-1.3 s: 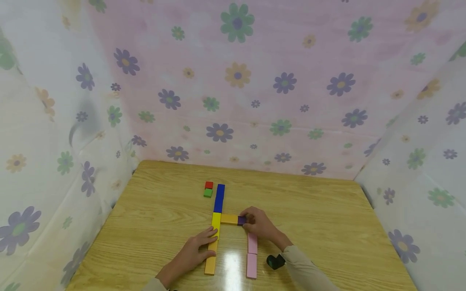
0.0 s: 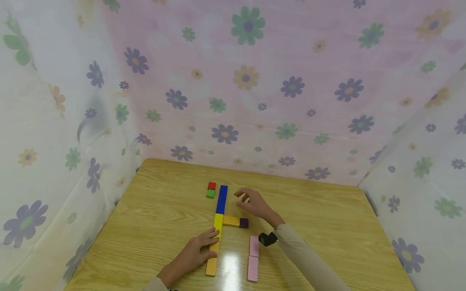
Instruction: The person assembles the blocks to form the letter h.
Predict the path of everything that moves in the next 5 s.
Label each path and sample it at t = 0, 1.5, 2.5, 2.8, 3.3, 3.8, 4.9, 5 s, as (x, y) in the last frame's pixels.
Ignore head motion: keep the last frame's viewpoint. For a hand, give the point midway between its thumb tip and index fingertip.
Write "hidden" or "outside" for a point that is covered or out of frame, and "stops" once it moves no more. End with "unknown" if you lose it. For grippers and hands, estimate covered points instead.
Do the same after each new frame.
small red square block: (212, 186) (212, 186) (211, 186) (210, 185) (209, 183) (213, 184) (228, 191) (229, 191)
right hand: (239, 201) (220, 185) (215, 187) (213, 187) (210, 185) (215, 186) (231, 192) (231, 193)

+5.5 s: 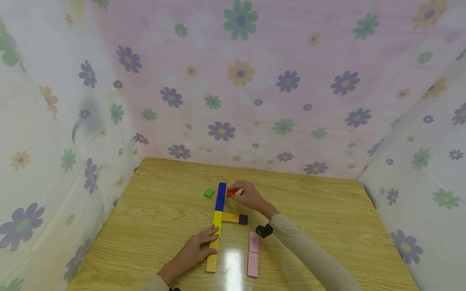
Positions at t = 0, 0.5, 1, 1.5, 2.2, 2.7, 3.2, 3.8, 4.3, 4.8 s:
small red square block: (231, 193) (237, 198) (245, 205) (251, 212) (253, 219) stops
right hand: (234, 194) (240, 200) (248, 207) (254, 214) (256, 221) (254, 222) (254, 221) (249, 202) (237, 195) (225, 192)

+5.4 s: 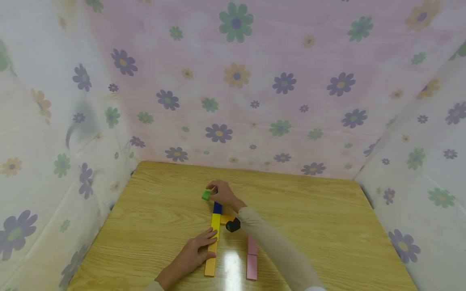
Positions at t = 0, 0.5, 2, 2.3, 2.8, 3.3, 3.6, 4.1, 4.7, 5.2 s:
small green square block: (206, 195) (205, 195) (209, 192) (212, 194) (219, 200) (226, 202) (231, 205) (239, 212) (249, 220) (254, 225)
right hand: (211, 193) (208, 196) (211, 193) (214, 195) (221, 201) (228, 204) (233, 208) (241, 215) (252, 221) (256, 227)

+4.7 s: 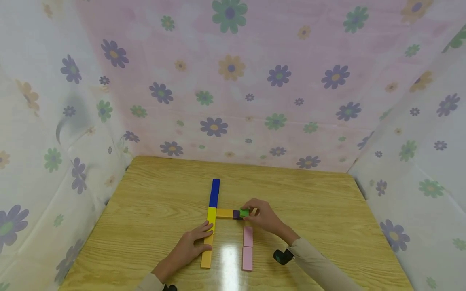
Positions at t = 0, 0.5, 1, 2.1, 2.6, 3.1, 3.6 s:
small green square block: (245, 213) (249, 218) (250, 222) (246, 221) stops
right hand: (247, 215) (252, 220) (253, 225) (250, 221) (250, 221) (251, 232) (249, 238)

